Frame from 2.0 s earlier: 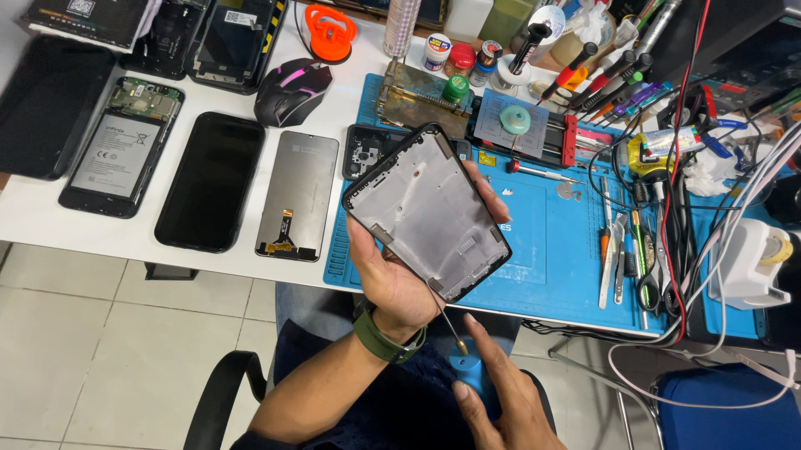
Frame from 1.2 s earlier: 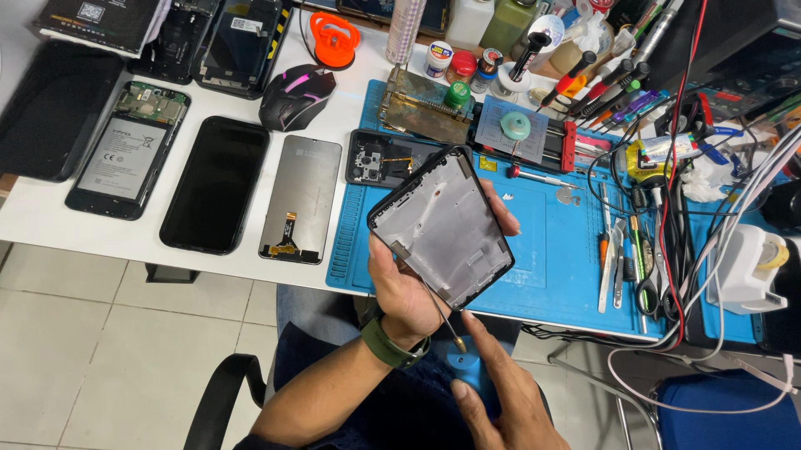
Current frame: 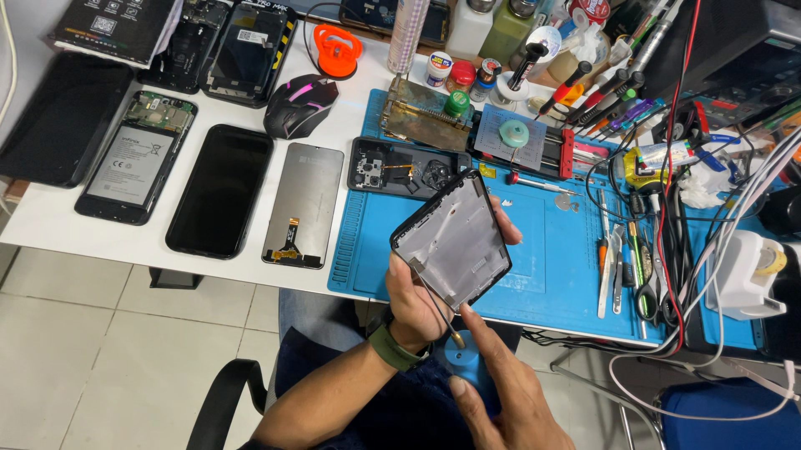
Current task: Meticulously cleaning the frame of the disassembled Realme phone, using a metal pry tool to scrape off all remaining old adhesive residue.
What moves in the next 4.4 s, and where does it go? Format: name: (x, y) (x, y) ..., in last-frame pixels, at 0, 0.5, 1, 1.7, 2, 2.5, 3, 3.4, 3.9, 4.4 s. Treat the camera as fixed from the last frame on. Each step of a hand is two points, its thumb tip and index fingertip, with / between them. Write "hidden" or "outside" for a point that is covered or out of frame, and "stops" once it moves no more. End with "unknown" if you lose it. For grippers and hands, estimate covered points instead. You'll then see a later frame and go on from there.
disassembled phone frame with silver plate: (451, 241) (454, 245) (457, 250) (462, 388) (462, 387) (463, 387) (460, 386) (446, 305) (399, 214) (392, 213)
blue rotary glue remover tool with metal tip: (466, 361) (465, 357) (478, 359) (605, 374) (607, 370) (606, 366) (604, 365) (577, 364) (494, 385) (502, 388)
left hand: (397, 264)/(490, 204) (404, 272)/(489, 209) (408, 268)/(492, 221) (458, 311)/(522, 397) (460, 311)/(525, 393) (462, 312)/(522, 397) (460, 311)/(521, 395) (410, 245)/(495, 277) (331, 210)/(425, 169) (324, 219)/(418, 169)
right hand: (456, 384)/(469, 315) (453, 382)/(465, 310) (473, 389)/(482, 302) (605, 417)/(569, 325) (610, 411)/(574, 320) (609, 407)/(570, 317) (609, 408)/(569, 319) (572, 404)/(555, 316) (489, 421)/(489, 342) (497, 419)/(497, 345)

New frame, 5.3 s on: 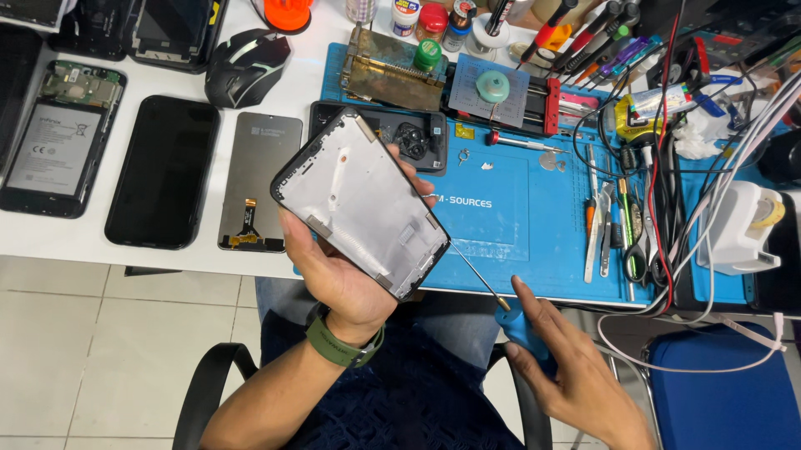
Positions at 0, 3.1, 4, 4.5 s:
disassembled phone frame with silver plate: (360, 204) (234, 253) (300, 231) outside
left hand: (283, 220)/(383, 152) (129, 252)/(231, 183) (198, 228)/(297, 158) outside
right hand: (511, 357)/(517, 285) (657, 169)/(643, 155) (583, 214)/(580, 212) (137, 355)/(126, 345)

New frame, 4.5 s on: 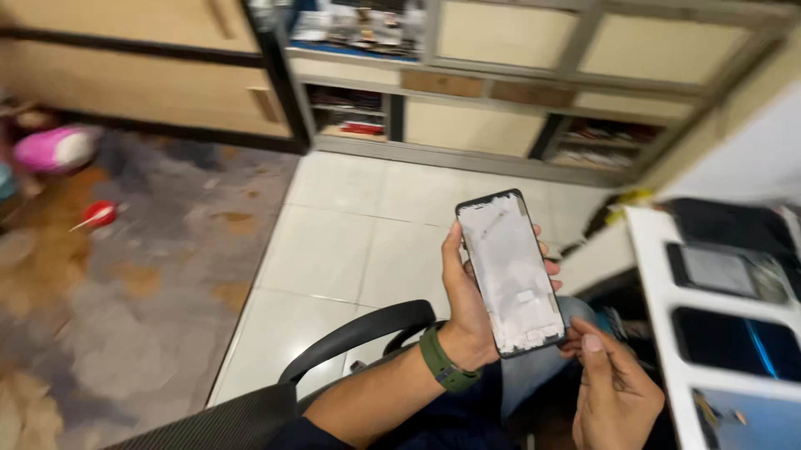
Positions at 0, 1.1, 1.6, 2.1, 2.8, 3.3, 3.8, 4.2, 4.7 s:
disassembled phone frame with silver plate: (509, 273) (330, 265) (346, 256) (476, 246) outside outside outside outside outside
left hand: (458, 230)/(540, 236) (263, 253)/(335, 224) (282, 239)/(354, 213) (429, 208)/(507, 214) (774, 417)/outside outside outside outside outside
right hand: (590, 339)/(585, 326) (417, 271)/(408, 260) (444, 257)/(433, 252) (538, 314)/(535, 300) outside outside outside outside outside

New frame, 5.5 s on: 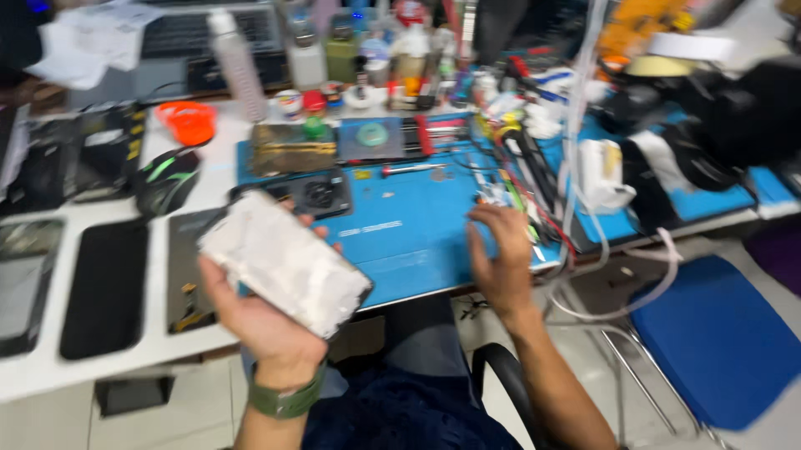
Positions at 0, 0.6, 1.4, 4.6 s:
disassembled phone frame with silver plate: (285, 261) (454, 265) (270, 283) (223, 298)
left hand: (206, 265)/(283, 213) (428, 243)/(463, 224) (183, 296)/(254, 228) (114, 337)/(230, 233)
right hand: (473, 232)/(470, 222) (510, 325)/(489, 297) (489, 348)/(480, 339) (495, 324)/(516, 321)

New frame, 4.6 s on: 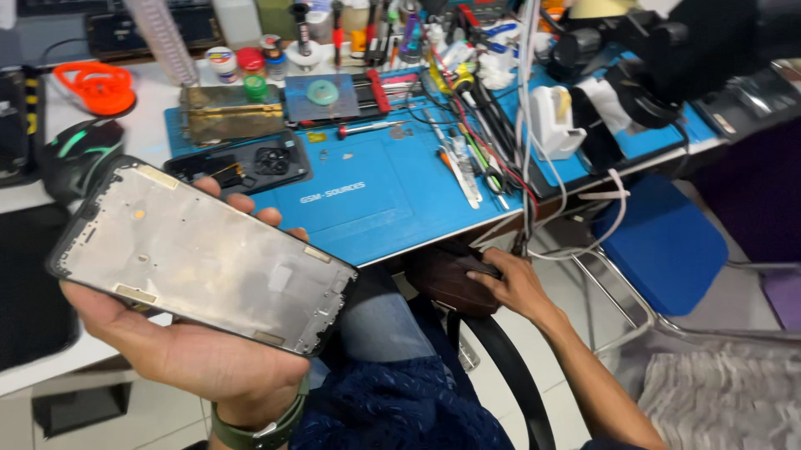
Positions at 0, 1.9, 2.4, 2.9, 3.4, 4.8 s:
disassembled phone frame with silver plate: (200, 256) (326, 184) (333, 226) (327, 239) (327, 253) outside
smartphone in black case: (31, 294) (31, 294) (31, 294) (31, 294) (31, 294) (97, 201)
left hand: (78, 299)/(198, 188) (247, 183)/(328, 135) (268, 200)/(349, 175) (264, 214)/(348, 191) (262, 228)/(344, 207) outside/(8, 385)

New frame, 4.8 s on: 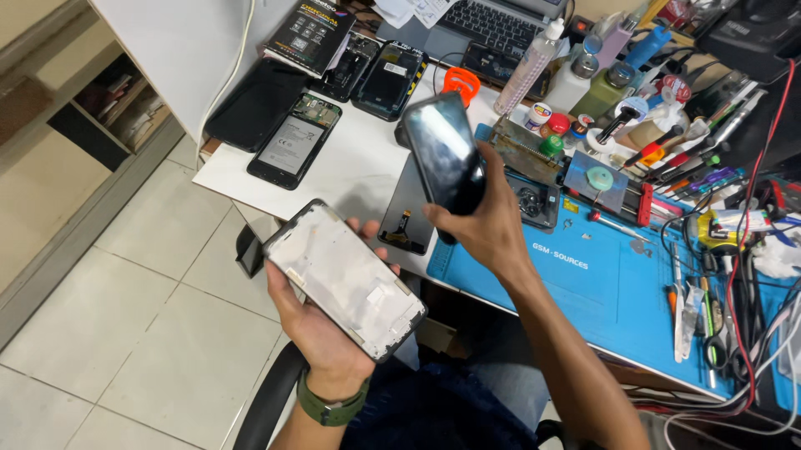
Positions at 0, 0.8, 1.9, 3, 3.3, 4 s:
disassembled phone frame with silver plate: (343, 280) (330, 275) (225, 381) (303, 303) (342, 280) (363, 273)
smartphone in black case: (446, 160) (396, 216) hidden (380, 233) (422, 228) (442, 230)
left hand: (273, 272)/(352, 230) (264, 238)/(367, 222) (114, 370)/(219, 297) (229, 267)/(317, 234) (280, 238)/(364, 218) (306, 228)/(388, 213)
right hand: (432, 218)/(471, 156) (401, 278)/(419, 193) unknown

